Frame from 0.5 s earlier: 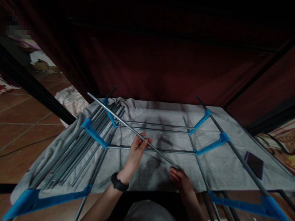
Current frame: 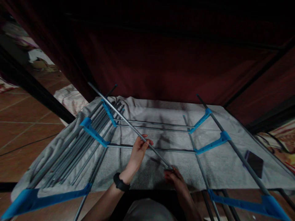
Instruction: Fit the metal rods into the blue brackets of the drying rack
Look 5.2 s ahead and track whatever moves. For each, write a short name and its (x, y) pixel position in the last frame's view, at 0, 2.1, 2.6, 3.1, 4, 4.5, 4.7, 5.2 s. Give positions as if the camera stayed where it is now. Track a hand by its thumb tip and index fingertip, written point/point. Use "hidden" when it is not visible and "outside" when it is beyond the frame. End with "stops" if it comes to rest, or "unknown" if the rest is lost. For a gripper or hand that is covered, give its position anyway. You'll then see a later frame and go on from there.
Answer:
gray metal rod: (133, 128) (151, 144) (149, 145) (144, 140) (138, 121) (145, 94) (152, 103) (157, 118)
left hand: (151, 140)/(147, 137) (132, 131)/(129, 131) (141, 136)/(136, 135) (149, 139)/(145, 137) (161, 148)/(157, 144) (151, 146)/(149, 141) (145, 145)/(143, 141) (136, 149)/(137, 145)

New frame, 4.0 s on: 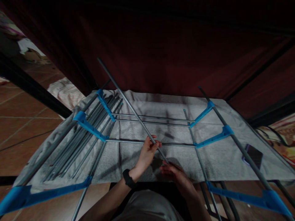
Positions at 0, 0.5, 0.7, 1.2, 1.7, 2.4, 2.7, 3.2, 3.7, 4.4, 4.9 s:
gray metal rod: (136, 115) (143, 86) (150, 96) (156, 112) (153, 134) (155, 145) (154, 148) (153, 148) (153, 146) (152, 148) (158, 147)
left hand: (160, 143)/(156, 138) (150, 141)/(148, 136) (144, 140)/(142, 135) (135, 143)/(136, 140) (131, 147)/(137, 143) (130, 150)/(137, 147) (129, 152)/(135, 151) (127, 155)/(135, 151) (125, 153)/(133, 148) (122, 151)/(131, 146) (122, 140)/(125, 138)
right hand: (167, 164)/(163, 164) (170, 162)/(168, 161) (173, 160)/(171, 159) (174, 160)/(172, 159) (175, 161)/(173, 159) (181, 155)/(181, 153) (185, 150)/(185, 148) (182, 147)/(183, 148) (180, 145)/(181, 146) (179, 149)/(180, 150) (187, 153)/(187, 153)

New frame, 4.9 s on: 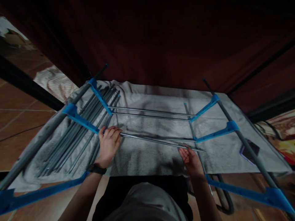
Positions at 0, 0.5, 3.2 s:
gray metal rod: (158, 142) (160, 139) (150, 137)
right hand: (187, 147)/(187, 147) (190, 147)/(189, 147) (202, 146)/(203, 148)

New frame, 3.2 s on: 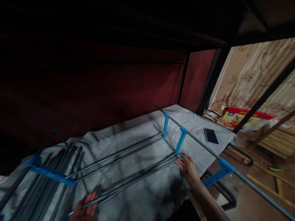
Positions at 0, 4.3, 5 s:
right hand: (182, 156)/(184, 157) (176, 171)/(178, 169) (174, 171)/(175, 169)

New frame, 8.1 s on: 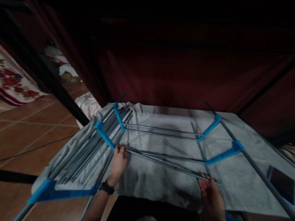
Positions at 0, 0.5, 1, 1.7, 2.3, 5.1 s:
left hand: (123, 154)/(127, 147) (119, 156)/(125, 149) (120, 156)/(125, 148) (123, 156)/(122, 148) (122, 157)/(123, 154) unknown

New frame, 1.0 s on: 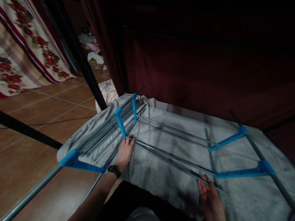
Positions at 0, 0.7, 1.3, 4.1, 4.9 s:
gray metal rod: (174, 165) (170, 163) (170, 164) hidden (161, 159)

